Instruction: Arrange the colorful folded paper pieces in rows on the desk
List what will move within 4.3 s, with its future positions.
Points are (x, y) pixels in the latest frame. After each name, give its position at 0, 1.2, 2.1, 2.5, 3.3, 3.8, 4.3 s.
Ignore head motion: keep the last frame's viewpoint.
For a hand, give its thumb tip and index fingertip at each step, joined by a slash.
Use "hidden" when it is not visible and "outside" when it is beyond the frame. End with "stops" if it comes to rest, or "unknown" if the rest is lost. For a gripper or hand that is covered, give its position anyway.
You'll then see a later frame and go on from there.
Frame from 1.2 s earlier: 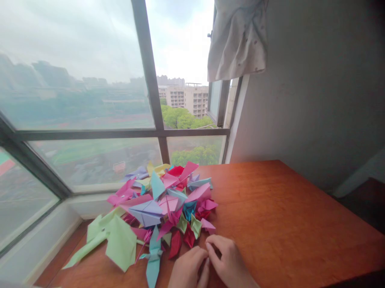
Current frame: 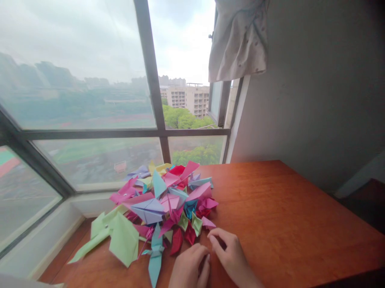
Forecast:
pink paper airplane: (200, 191) (226, 193) (232, 237) (229, 256) (238, 177) (227, 173) (224, 170)
left hand: (205, 259)/(210, 264) (202, 255)/(210, 246) (210, 242)/(216, 241) (217, 246)/(222, 245) (215, 258)/(224, 251) stops
right hand: (212, 236)/(209, 243) (238, 198)/(234, 185) (247, 225)/(243, 225) (225, 247)/(226, 251) (245, 183)/(245, 185) (232, 177)/(232, 178) (228, 174)/(229, 175)

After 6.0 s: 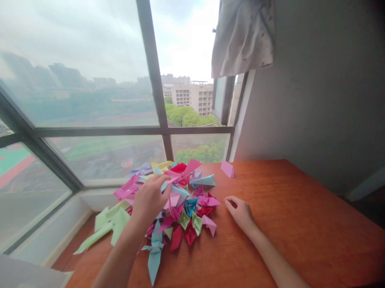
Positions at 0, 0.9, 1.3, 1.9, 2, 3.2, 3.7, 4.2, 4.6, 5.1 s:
pink paper airplane: (173, 174) (173, 164) (217, 201) (232, 224) (231, 224) (224, 228) (255, 176) (241, 168) stops
left hand: (170, 184)/(172, 181) (167, 164)/(170, 162) (213, 195)/(220, 188) (215, 227)/(220, 218) (210, 227)/(214, 222) (205, 228)/(209, 226) (213, 241)/(220, 237) (211, 247)/(220, 239) (211, 249)/(221, 242) (210, 246)/(220, 239)
right hand: (227, 202)/(223, 203) (227, 200)/(224, 203) (237, 199)/(231, 190) (247, 220)/(241, 222) (247, 220)/(241, 222) (240, 228)/(238, 233) (259, 186)/(261, 191) (245, 174)/(245, 174) (244, 174)/(245, 174) (246, 181)/(245, 181)

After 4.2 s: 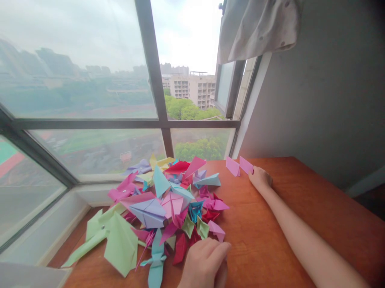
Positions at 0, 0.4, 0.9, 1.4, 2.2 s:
left hand: (220, 259)/(231, 252) (220, 261)/(232, 254) (220, 259)/(232, 252) (218, 254)/(228, 249) (195, 243)/(203, 235)
right hand: (251, 172)/(251, 172) (251, 172)/(251, 171) (253, 180)/(252, 180) (238, 212)/(234, 214) (237, 214)/(233, 217)

